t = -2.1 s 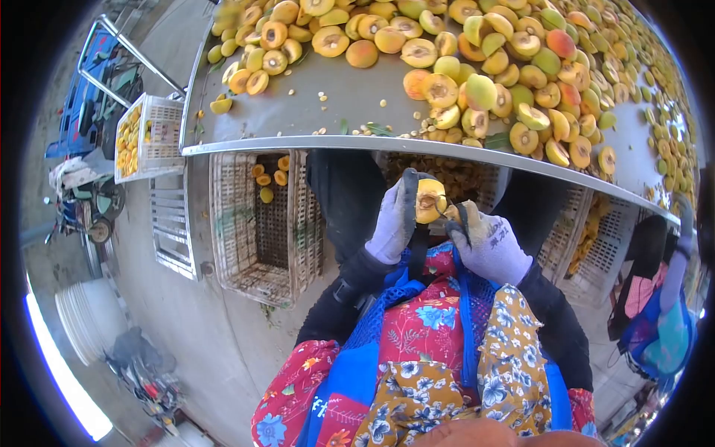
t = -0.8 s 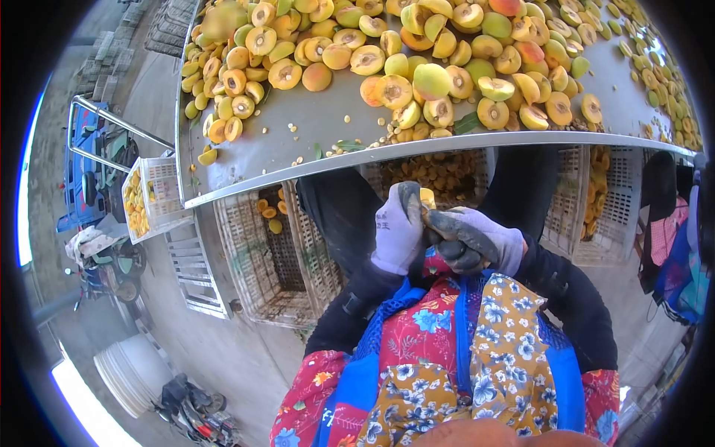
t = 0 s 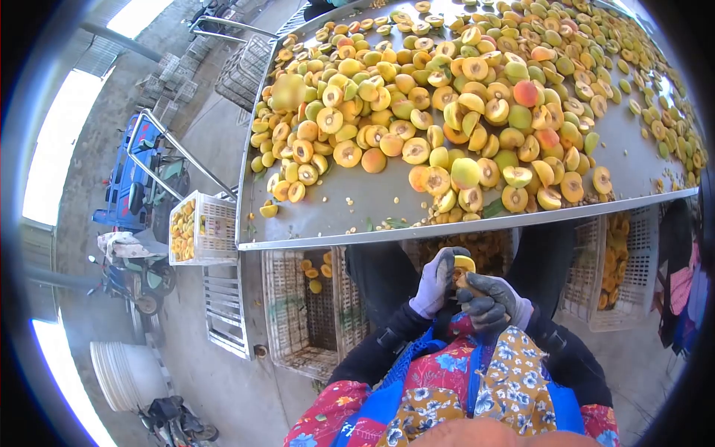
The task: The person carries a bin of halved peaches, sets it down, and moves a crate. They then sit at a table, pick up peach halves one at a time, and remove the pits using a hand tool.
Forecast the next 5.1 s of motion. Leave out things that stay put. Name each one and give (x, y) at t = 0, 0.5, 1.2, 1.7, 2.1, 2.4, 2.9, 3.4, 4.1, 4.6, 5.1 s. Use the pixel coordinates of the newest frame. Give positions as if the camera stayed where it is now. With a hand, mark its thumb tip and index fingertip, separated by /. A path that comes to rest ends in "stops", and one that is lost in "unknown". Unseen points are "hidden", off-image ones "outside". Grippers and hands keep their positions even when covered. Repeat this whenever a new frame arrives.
pitting tool with metal loop: (473, 289) (479, 262) (463, 247) (461, 270) (465, 272) (467, 273) (468, 275) (468, 279) (474, 289) (474, 293) (477, 269)
yellow-green peach half: (464, 268) (335, 260) (327, 330) stops
yellow peach half: (436, 181) (436, 181) (433, 233) (451, 260) (458, 259) (460, 260) (456, 268) (460, 268) (465, 271) (472, 276) (458, 266)
left hand: (450, 254)/(465, 255) (344, 254)/(329, 250) (437, 224)/(436, 214) (435, 238)/(454, 247) (446, 242)/(456, 246) (449, 242)/(457, 247) (441, 248)/(464, 252) (443, 254)/(461, 254) (454, 252)/(473, 259) (469, 260)/(478, 269) (448, 245)/(463, 250)
right hand: (472, 272)/(468, 294) (487, 255)/(481, 275) (463, 261)/(468, 251) (457, 284)/(471, 274) (462, 282)/(465, 284) (463, 280)/(466, 280) (465, 289)/(479, 277) (462, 297)/(462, 289) (476, 274)/(473, 298) (475, 280)/(469, 301) (488, 263)/(476, 285)

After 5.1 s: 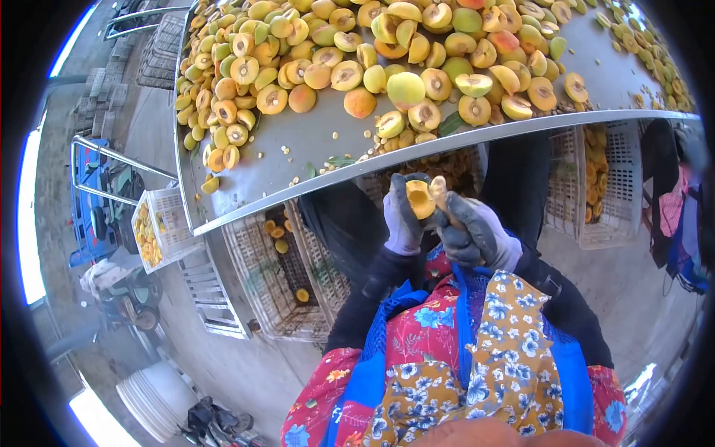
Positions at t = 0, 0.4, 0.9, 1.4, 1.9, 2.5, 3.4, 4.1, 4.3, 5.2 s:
pitting tool with metal loop: (442, 202) (454, 201) (447, 184) (425, 199) (435, 210) (437, 211) (466, 181) (433, 198) (434, 202) (448, 206)
yellow peach half: (420, 199) (292, 223) hidden hidden hidden hidden hidden hidden hidden hidden
red-blushed peach half: (360, 103) (360, 103) (349, 106) (406, 196) (421, 206) (427, 194) hidden hidden hidden hidden
large green peach half: (406, 91) (406, 91) (406, 91) (406, 91) (406, 91) (406, 91) (400, 86) (415, 194) (416, 193) (430, 197)
left hand: (402, 177)/(423, 178) (298, 221)/(287, 216) (352, 107)/(349, 100) (378, 172)/(412, 173) (408, 186)/(411, 183) (414, 183)/(417, 171) (410, 97)/(399, 71) (392, 179)/(414, 172) (391, 185)/(409, 172) (419, 172)/(430, 181)
right hand: (454, 192)/(444, 221) (459, 190)/(454, 215) (452, 199)/(454, 194) (429, 220)/(443, 196) (438, 228)/(449, 208) (438, 203)/(436, 227) (463, 198)/(461, 171) (432, 221)/(444, 201) (432, 227)/(436, 213) (438, 207)/(443, 233)

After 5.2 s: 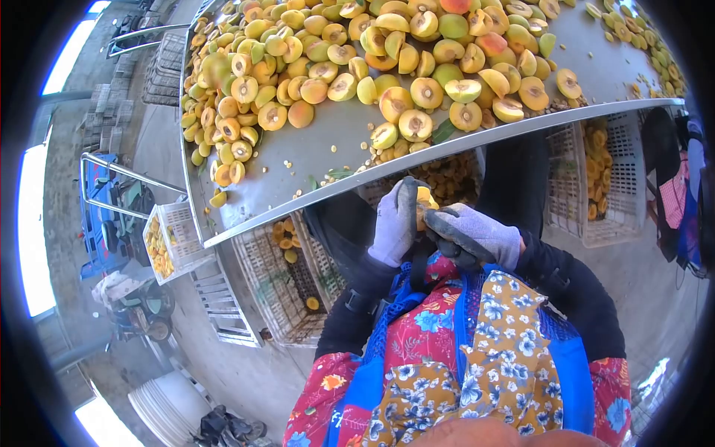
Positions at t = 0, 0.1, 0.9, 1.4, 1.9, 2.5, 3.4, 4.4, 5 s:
pitting tool with metal loop: (438, 212) (437, 212) (430, 213) (436, 219) (452, 190) (422, 186) (426, 207) (439, 222) (434, 217)
pale yellow peach half: (384, 136) (384, 136) (384, 136) (384, 136) (384, 136) (386, 176) (414, 197) (430, 205) (422, 199)
left hand: (411, 181)/(423, 188) (425, 189)/(429, 204) (412, 195)/(420, 183) (408, 201)/(415, 180) (336, 177)/(312, 167) (367, 158)/(381, 154) (395, 181)/(407, 185) (424, 182)/(434, 197) (411, 189)/(423, 187)
right hand: (428, 215)/(435, 238) (427, 222)/(436, 245) (434, 199)/(436, 230) (445, 195)/(441, 230) (458, 189)/(457, 207) (422, 204)/(434, 187) (415, 222)/(420, 222) (439, 204)/(440, 233) (432, 199)/(430, 228)

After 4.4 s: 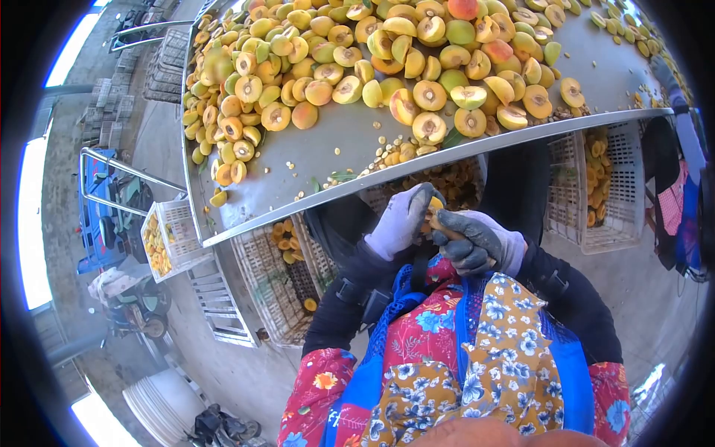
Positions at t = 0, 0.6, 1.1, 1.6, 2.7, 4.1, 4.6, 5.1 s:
pitting tool with metal loop: (442, 228) (438, 223) (439, 213) (450, 188) (434, 201) (436, 220) (437, 220) (447, 232)
pale yellow peach half: (433, 210) (426, 204) (430, 188) (390, 203) hidden hidden hidden hidden
yellow peach half: (429, 129) (429, 129) (429, 129) (429, 129) (419, 186) (421, 213) (422, 207) (435, 210)
left hand: (429, 188)/(438, 203) (415, 194)/(427, 192) (416, 181)/(427, 177) (367, 194)/(384, 181) (401, 171)/(426, 171) (409, 205)/(414, 196) (414, 204)/(415, 192) (420, 207)/(436, 192)
right hand: (443, 210)/(444, 239) (436, 205)/(434, 233) (443, 196)/(435, 222) (441, 204)/(450, 192) (434, 215)/(433, 186) (439, 235)/(431, 226) (437, 223)/(440, 249) (452, 214)/(450, 243)

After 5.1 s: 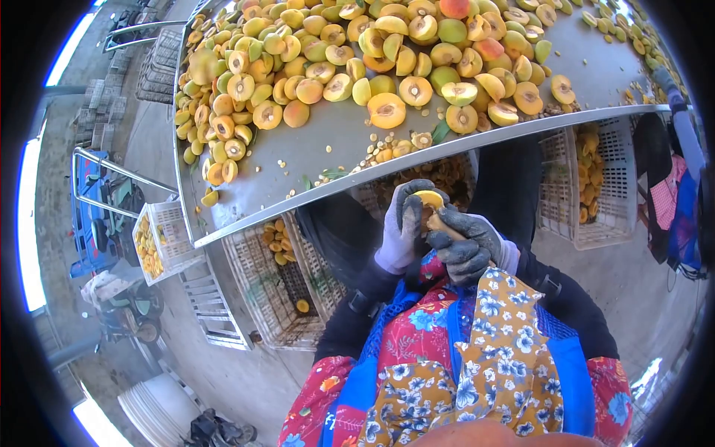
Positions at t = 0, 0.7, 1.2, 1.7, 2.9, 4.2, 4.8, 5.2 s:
pitting tool with metal loop: (440, 226) (457, 202) (448, 176) (422, 189) (445, 197) hidden (447, 171) (449, 170)
yellow peach half: (428, 203) (297, 222) hidden hidden hidden hidden hidden hidden
large orange peach half: (387, 111) (387, 111) (393, 118) (403, 180) (314, 209) hidden hidden hidden
orange blushed peach half: (296, 114) (296, 114) (296, 114) (296, 114) (296, 114) (296, 114) (296, 114) (310, 125)
left hand: (412, 201)/(428, 187) (305, 212)/(279, 209) (393, 126)/(371, 116) (391, 172)/(399, 161) (296, 213)/(317, 195) (331, 243)/(315, 230) (262, 165)/(250, 167) (305, 115)/(307, 114)
right hand: (444, 208)/(443, 237) (466, 189)/(458, 219) (448, 188)/(453, 196) (422, 205)/(435, 201) (453, 182)/(446, 211) (424, 154)/(430, 155) (438, 185)/(440, 183) (453, 190)/(448, 176)

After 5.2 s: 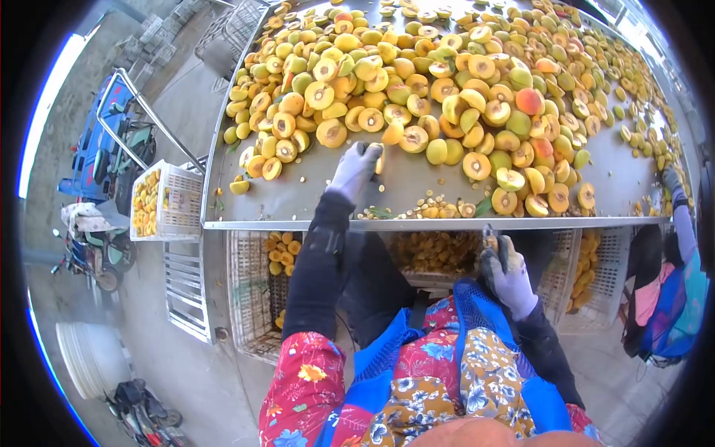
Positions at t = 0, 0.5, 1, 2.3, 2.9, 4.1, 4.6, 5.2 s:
pitting tool with metal loop: (490, 240) (455, 255) (454, 259) (464, 273) (470, 257) (461, 257) (452, 262) (458, 257)
orange blushed peach half: (379, 160) (437, 246) (441, 248) (458, 252) (303, 252) hidden hidden hidden
pinkish-orange peach half: (392, 134) (418, 182) (418, 182) (418, 182) (418, 182) (456, 237) (468, 246) (462, 243)
left hand: (381, 150)/(376, 149) (420, 228)/(437, 225) (421, 239)/(439, 225) (452, 251)/(462, 235) (323, 244)/(294, 236) (435, 257)/(436, 221) (454, 275)/(440, 238) (441, 245)/(441, 236)
right hand: (489, 257)/(488, 245) (452, 273)/(466, 256) (451, 276)/(462, 265) (471, 260)/(469, 282) (480, 249)/(466, 267) (458, 271)/(469, 267) (449, 284)/(448, 275) (455, 263)/(454, 283)

